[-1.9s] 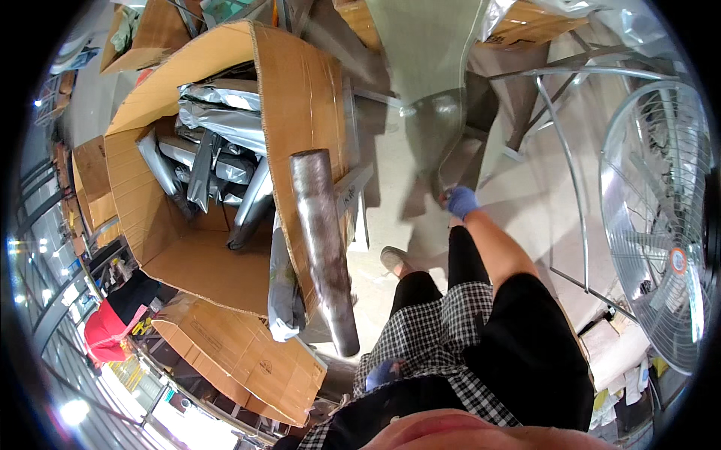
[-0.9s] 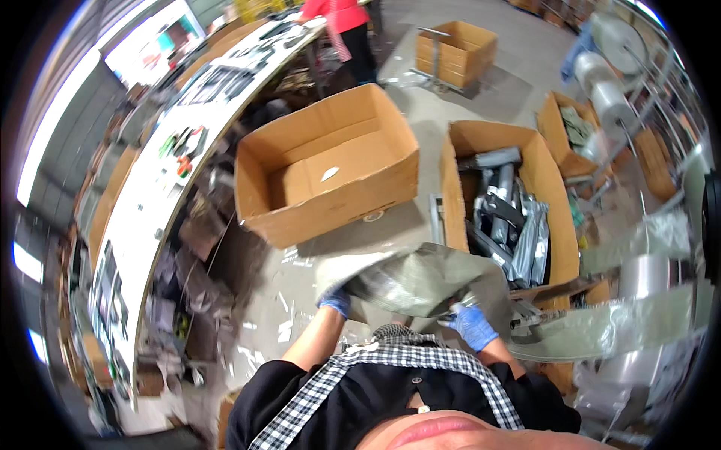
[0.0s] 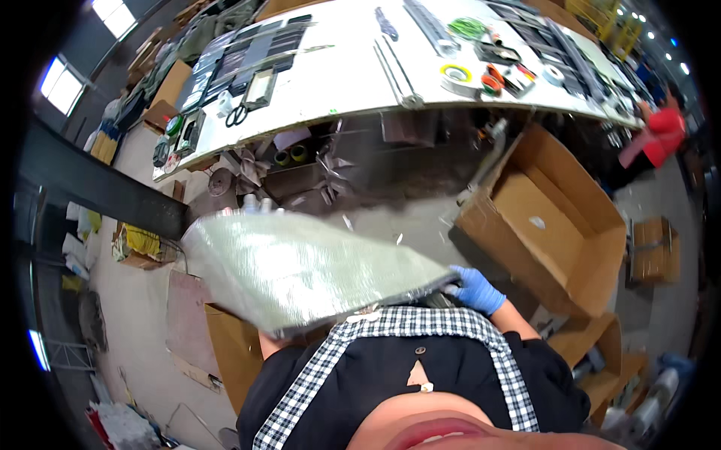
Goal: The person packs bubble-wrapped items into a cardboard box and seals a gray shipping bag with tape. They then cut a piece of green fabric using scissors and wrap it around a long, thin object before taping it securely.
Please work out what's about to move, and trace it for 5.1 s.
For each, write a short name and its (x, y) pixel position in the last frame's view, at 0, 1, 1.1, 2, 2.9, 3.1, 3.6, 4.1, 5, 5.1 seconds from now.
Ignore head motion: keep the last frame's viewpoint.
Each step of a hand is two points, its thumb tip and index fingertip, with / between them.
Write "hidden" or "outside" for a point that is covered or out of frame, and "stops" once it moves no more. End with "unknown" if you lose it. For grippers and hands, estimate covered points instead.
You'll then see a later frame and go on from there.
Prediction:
green woven plastic sleeve: (299, 270) (342, 73) (341, 71) (373, 100) (393, 68) (398, 61) (419, 52) (419, 52) (404, 68) (404, 68)
long green woven tubing from a roll: hidden hidden hidden hidden (571, 375) (565, 379) (552, 342) (552, 342) (561, 223) (560, 218)
black scissors: (238, 111) (238, 111) (238, 111) (236, 138) (407, 115) (410, 123) (411, 130) (438, 129) (416, 200) (420, 189)
left hand: (223, 234)/(229, 202) (322, 55)/(311, 61) (320, 55)/(308, 60) (241, 150)/(228, 152) (407, 133)/(411, 122) (405, 138)/(414, 124) (406, 138)/(413, 128) (425, 137)/(432, 129) (404, 138)/(439, 122) (405, 138)/(440, 121)
right hand: (444, 284)/(442, 272) (399, 146)/(403, 157) (398, 142)/(402, 154) (430, 154)/(431, 166) (421, 128)/(424, 142) (425, 133)/(438, 137) (399, 141)/(416, 139) (421, 134)/(436, 144) (398, 208)/(398, 219) (406, 197)/(404, 204)

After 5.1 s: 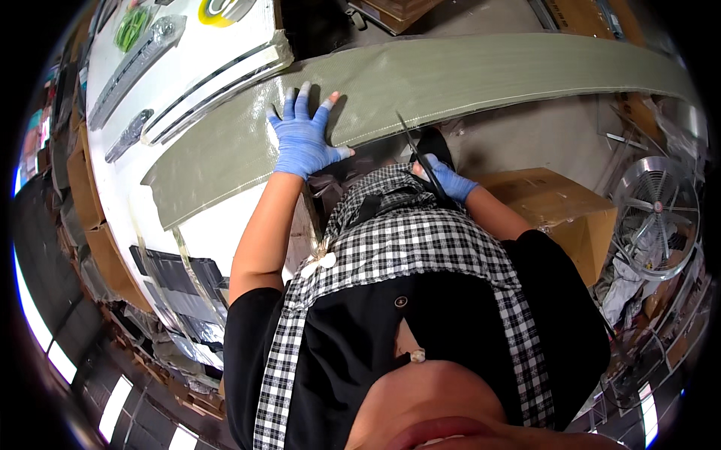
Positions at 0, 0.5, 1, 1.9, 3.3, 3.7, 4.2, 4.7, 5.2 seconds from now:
green woven plastic sleeve: (242, 141) (260, 142) (266, 160) (256, 153) (242, 146) (235, 145) (236, 141) (245, 133) (251, 133)
green woven plastic sleeve: hidden hidden hidden hidden hidden hidden hidden (494, 111) (510, 131)
long green woven tubing from a roll: (575, 63) (581, 67) (568, 71) (587, 56) (592, 115) (598, 120) (600, 140) (618, 167) (633, 193)
black scissors: (421, 160) (424, 151) (427, 158) (406, 147) (392, 129) (391, 125) (395, 123) (401, 96) (429, 82)
left hand: (349, 154)/(338, 95) (391, 179)/(378, 161) (395, 125)/(399, 130) (379, 114)/(385, 124) (357, 132)/(379, 109) (354, 145)/(375, 123) (359, 145)/(371, 131) (367, 145)/(378, 129) (357, 152)/(370, 137)
right hand: (412, 167)/(416, 169) (427, 157)/(420, 164) (430, 159)/(420, 163) (399, 151)/(401, 160) (386, 136)/(387, 148) (387, 135)/(384, 142) (384, 135)/(389, 136) (395, 95)/(389, 112) (432, 82)/(415, 92)

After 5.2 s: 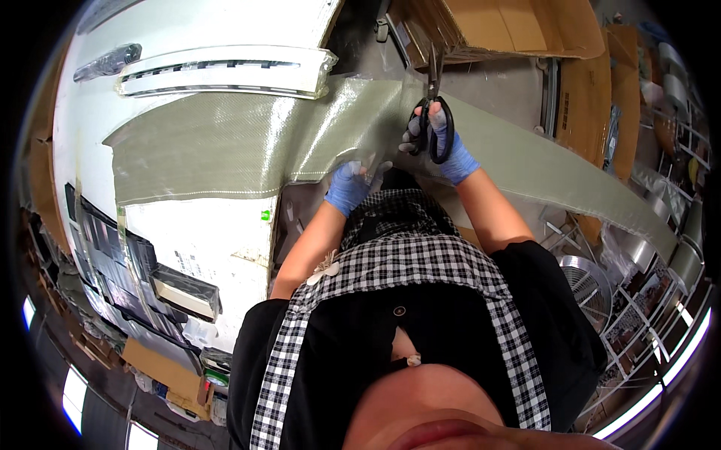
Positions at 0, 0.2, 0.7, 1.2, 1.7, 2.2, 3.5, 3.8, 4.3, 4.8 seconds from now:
green woven plastic sleeve: (259, 144) (157, 196) stops
green woven plastic sleeve: (507, 152) (523, 178) (442, 190) (274, 78) (123, 72) (127, 63) (147, 12) (139, 27) (119, 34) (93, 70)
long green woven tubing from a roll: (625, 208) (628, 214) (628, 244) (654, 238) (619, 112) (332, 83) (317, 44) (355, 34) (333, 24) (324, 57)
black scissors: (431, 103) (469, 115) (469, 162) (568, 187) (282, 28) (234, 52) outside outside outside (236, 27)
left hand: (361, 169)/(374, 155) (389, 185)/(383, 160) (340, 180)/(344, 160) (132, 111)/(134, 102) (78, 97)/(65, 115) (149, 46)/(138, 71) (241, 23)/(254, 22) (225, 25)/(239, 28) (210, 34)/(215, 46) (205, 60)/(211, 61)
right hand: (434, 104)/(418, 113) (452, 117)/(453, 109) (465, 178)/(469, 156) (555, 225)/(576, 183) (289, 49)/(315, 27) (236, 81)/(261, 67) outside outside (301, 7)/outside (272, 15)/(266, 6)

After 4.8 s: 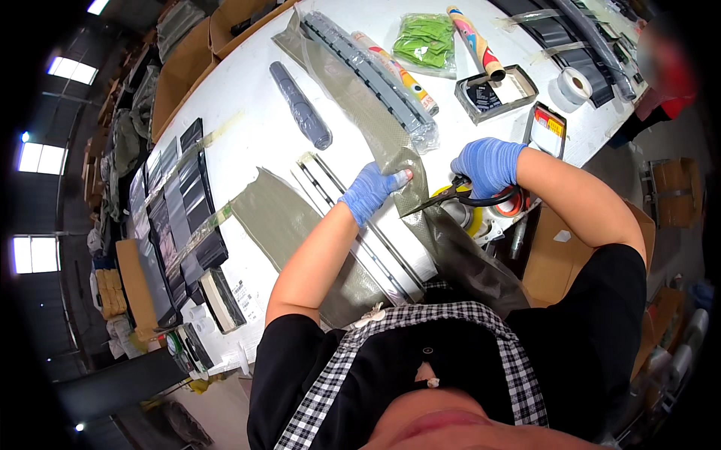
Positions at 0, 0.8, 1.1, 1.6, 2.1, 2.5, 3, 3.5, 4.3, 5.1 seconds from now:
green woven plastic sleeve: (287, 231) (287, 231) (287, 231) (287, 231) (287, 231) (287, 231) (310, 227) (307, 204) (312, 168) (320, 174)
green woven plastic sleeve: (355, 101) (369, 98) (366, 104) (353, 97) (370, 86) (386, 122) stops
long green woven tubing from a roll: (473, 264) (476, 243) (471, 246) (455, 243) hidden hidden hidden hidden hidden hidden
black scissors: (453, 195) (455, 177) (455, 177) (447, 185) (563, 161) (577, 130) (572, 78) stops
long white plastic-wrapped part with black strips: (366, 236) (366, 236) (366, 236) (366, 236) (366, 236) (366, 236) (341, 234) (389, 203) (417, 263) (421, 257)
left hand: (411, 174)/(407, 164) (413, 156)/(409, 144) (408, 161)/(406, 147) (391, 141)/(390, 132) (398, 153)/(396, 153) (329, 218)/(313, 206) (306, 231)/(282, 222) (363, 236)/(342, 208) (361, 227)/(350, 213) (366, 234)/(362, 230)
right hand: (472, 200)/(472, 177) (475, 206)/(463, 157) (472, 200)/(470, 159) (456, 194)/(460, 169) (556, 172)/(571, 170) (579, 127)/(589, 124) (387, 266)/(381, 228) (418, 235)/(427, 196) (457, 311)/(451, 277) (456, 310)/(454, 281)

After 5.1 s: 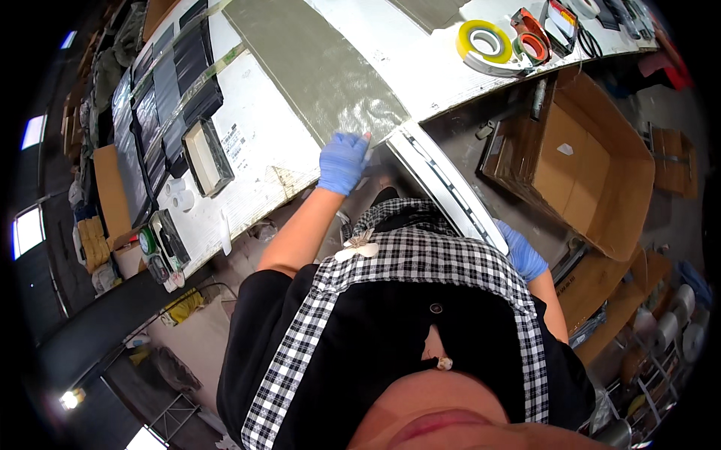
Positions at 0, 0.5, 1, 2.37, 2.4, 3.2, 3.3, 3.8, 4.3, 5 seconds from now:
green woven plastic sleeve: (315, 67) (322, 67) (324, 52) (319, 40) (321, 40) hidden hidden hidden hidden hidden
long white plastic-wrapped part with black strips: (448, 189) (445, 185) (430, 187) (378, 171) (378, 171) (378, 171) (378, 171) hidden hidden hidden
left hand: (371, 150)/(367, 144) (373, 137)/(366, 137) (365, 117)/(372, 121) (346, 165)/(338, 157) (347, 167)/(341, 160) outside outside (623, 7)/(623, 6) (635, 27)/(633, 25) (637, 29)/(635, 26)
right hand: (485, 266)/(480, 227) (482, 264)/(478, 221) (481, 252)/(476, 206) (408, 132)/(406, 131) (413, 144)/(408, 139) (636, 39)/(636, 39) (645, 46)/(646, 46) (634, 39)/(636, 37) (643, 44)/(643, 43) (643, 48)/(644, 46)

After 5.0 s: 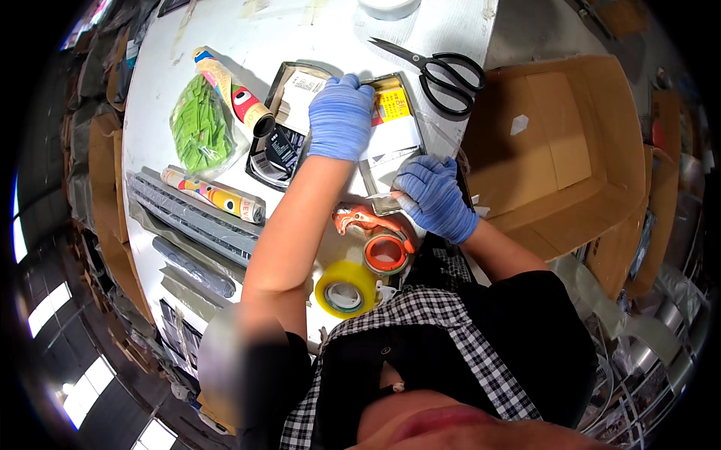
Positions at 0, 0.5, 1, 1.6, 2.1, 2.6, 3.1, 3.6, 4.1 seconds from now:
green woven plastic sleeve: (203, 301) (203, 301) (203, 301) (203, 301) (286, 422) (290, 423) (285, 410) (300, 410) (313, 414)
red and white card: (390, 115) (385, 113) (351, 170) (368, 376) hidden hidden hidden hidden hidden
left hand: (368, 99)/(362, 93) (371, 104)/(354, 100) (338, 264)/(338, 268) (333, 439)/(322, 438) (329, 435)/(324, 435) (335, 440)/(333, 441) (311, 426)/(310, 422) (325, 424)/(326, 423) (333, 428)/(334, 427)
right hand: (399, 198)/(400, 183) (401, 203)/(400, 190) (376, 285)/(379, 275) (344, 432)/(343, 427) (325, 418)/(323, 414) (312, 407)/(309, 404) (307, 404)/(305, 401) (335, 410)/(334, 406) (348, 413)/(347, 408)

